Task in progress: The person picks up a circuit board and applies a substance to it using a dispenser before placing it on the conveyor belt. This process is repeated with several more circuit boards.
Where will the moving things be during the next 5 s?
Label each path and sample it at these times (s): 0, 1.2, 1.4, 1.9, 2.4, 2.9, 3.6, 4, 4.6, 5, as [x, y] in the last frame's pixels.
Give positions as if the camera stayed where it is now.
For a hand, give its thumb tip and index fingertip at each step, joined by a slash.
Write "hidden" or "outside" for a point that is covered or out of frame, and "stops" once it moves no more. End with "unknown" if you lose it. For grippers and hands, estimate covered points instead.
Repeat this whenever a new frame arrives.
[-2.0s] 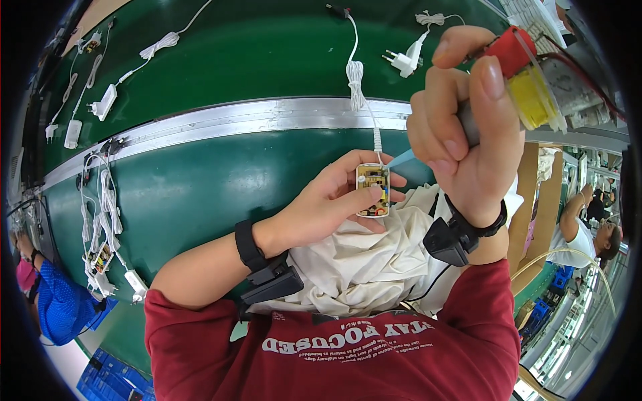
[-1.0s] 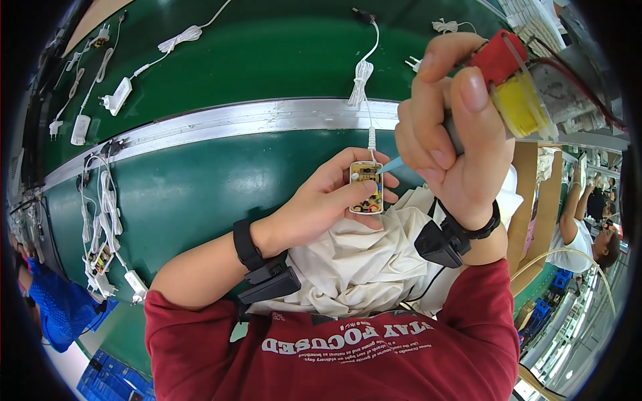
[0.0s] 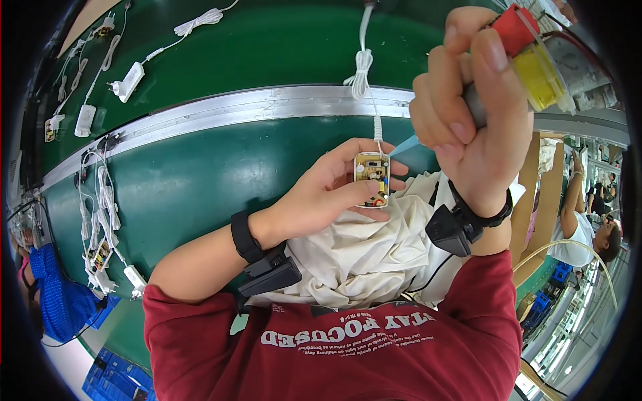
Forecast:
glue dispenser with blue nozzle: [517, 84] [520, 121] [522, 118] [503, 136] [616, 173] hidden [534, 68] [518, 65] [501, 100] [492, 106]
white adapter with circuit board and cable: [371, 179] [361, 164] [364, 163] [366, 167] [422, 77] [413, 62] stops
white adapter with circuit board and cable: [129, 81] [129, 81] [129, 81] [129, 81] [129, 81] [139, 48] [397, 164] [390, 160] [357, 152] [353, 155]
left hand: [379, 182]/[393, 148] [361, 159]/[378, 133] [359, 151]/[380, 132] [342, 142]/[380, 135] [431, 116]/[436, 68] [175, 55]/[164, 42] [398, 170]/[407, 136] [393, 169]/[403, 136] [360, 144]/[377, 126] [356, 145]/[375, 126]
right hand: [472, 15]/[424, 36] [494, 36]/[438, 61] [498, 41]/[437, 62] [488, 91]/[410, 73] unknown

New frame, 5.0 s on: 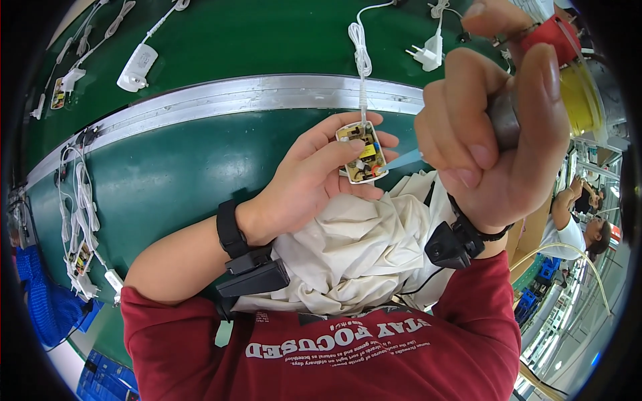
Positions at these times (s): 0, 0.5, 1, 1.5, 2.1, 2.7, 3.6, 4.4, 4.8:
glue dispenser with blue nozzle: [562, 108] [545, 118] hidden hidden hidden hidden hidden hidden hidden
white adapter with circuit board and cable: [362, 152] [364, 154] [399, 40] [472, 17] stops
white adapter with circuit board and cable: [137, 67] [137, 67] [137, 67] [133, 40] [382, 176] [383, 174] [362, 140] [381, 140] hidden
left hand: [359, 140]/[380, 120] [356, 136]/[383, 120] [412, 47]/[404, 9] [152, 40]/[130, 16] [396, 178]/[398, 140] [395, 188]/[406, 137] [363, 137]/[384, 109] [377, 137]/[399, 114] outside
right hand: [561, 40]/[482, 47] [543, 32]/[432, 29] unknown

